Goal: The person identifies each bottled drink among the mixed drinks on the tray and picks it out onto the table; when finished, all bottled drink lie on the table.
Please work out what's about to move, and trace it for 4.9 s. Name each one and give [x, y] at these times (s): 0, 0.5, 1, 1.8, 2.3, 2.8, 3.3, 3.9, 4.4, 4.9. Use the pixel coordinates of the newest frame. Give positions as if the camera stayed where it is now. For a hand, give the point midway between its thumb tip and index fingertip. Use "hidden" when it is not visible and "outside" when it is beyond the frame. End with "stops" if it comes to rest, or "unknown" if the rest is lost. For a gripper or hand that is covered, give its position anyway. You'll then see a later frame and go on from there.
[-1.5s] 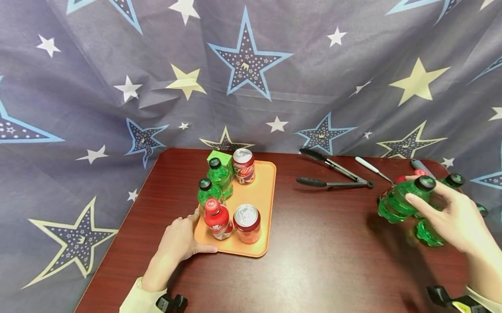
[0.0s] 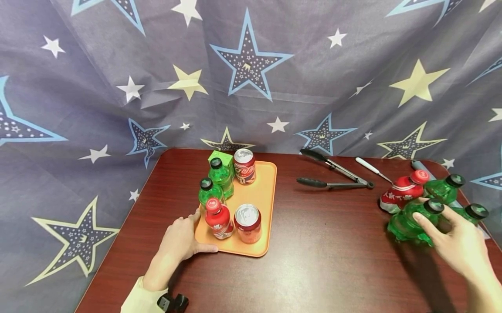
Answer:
right hand: [411, 209] [411, 210] [417, 205] [415, 167] [339, 145] [268, 144] [233, 151] [214, 164] [210, 167] [216, 173]

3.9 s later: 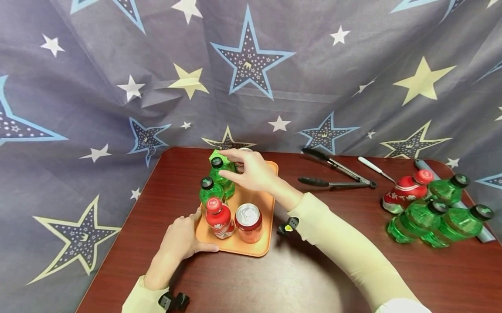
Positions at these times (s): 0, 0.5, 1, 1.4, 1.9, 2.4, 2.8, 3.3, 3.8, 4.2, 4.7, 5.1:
green soda bottle with black cap: [222, 178] [222, 178] [228, 182] [229, 181] [233, 178] [261, 156] [301, 145] [341, 150] [365, 163] [372, 173] [373, 182] [370, 186]
right hand: [215, 163] [211, 166] [216, 172] [218, 175] [224, 169] [253, 149] [293, 136] [335, 140] [362, 153] [372, 166] [372, 172] [371, 174]

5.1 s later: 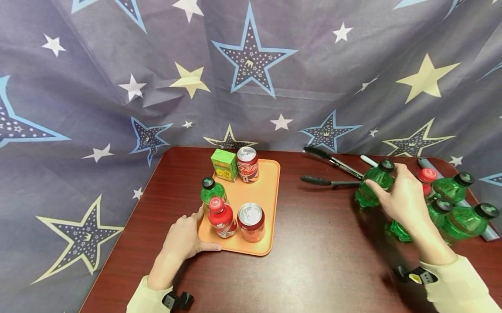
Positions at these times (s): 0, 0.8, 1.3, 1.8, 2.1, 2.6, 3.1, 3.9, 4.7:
right hand: [374, 173] [374, 176] [377, 169] [366, 148] [338, 137] [280, 141] [231, 173] [209, 203] [211, 218]

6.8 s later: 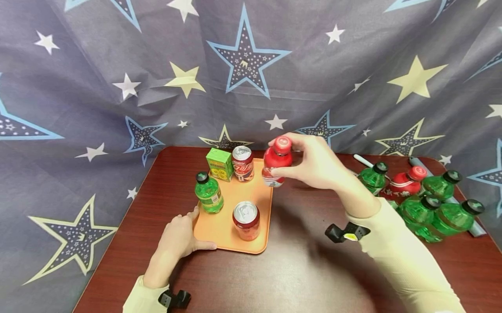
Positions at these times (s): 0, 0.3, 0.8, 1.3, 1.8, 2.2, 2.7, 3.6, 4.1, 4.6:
red bottle with red cap: [277, 162] [302, 159] [340, 166] [360, 177] [372, 190] [374, 200] [375, 206] stops
right hand: [265, 160] [290, 156] [328, 161] [350, 172] [365, 186] [369, 196] [369, 201] [370, 202] [374, 185] [352, 155]

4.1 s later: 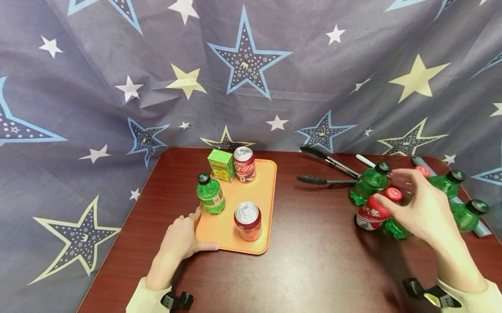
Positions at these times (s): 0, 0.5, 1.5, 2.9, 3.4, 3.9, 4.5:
green soda bottle with black cap: [210, 194] [210, 194] [210, 194] [210, 194] [210, 194] [211, 193] [225, 169]
right hand: [376, 185] [353, 156] [245, 149] [201, 187] [202, 191] [203, 191] [218, 166]

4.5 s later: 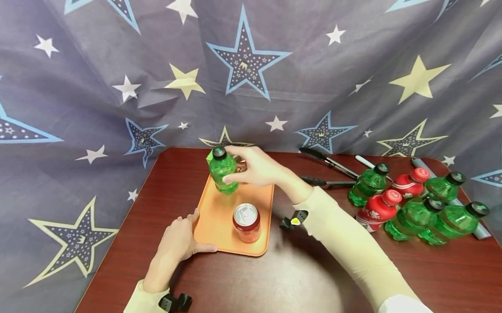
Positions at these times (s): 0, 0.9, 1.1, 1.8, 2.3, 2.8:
green soda bottle with black cap: [224, 170] [291, 149] [307, 152] [334, 172] [341, 189] [342, 204]
right hand: [216, 167] [284, 146] [300, 149] [332, 175] [339, 184] [338, 200]

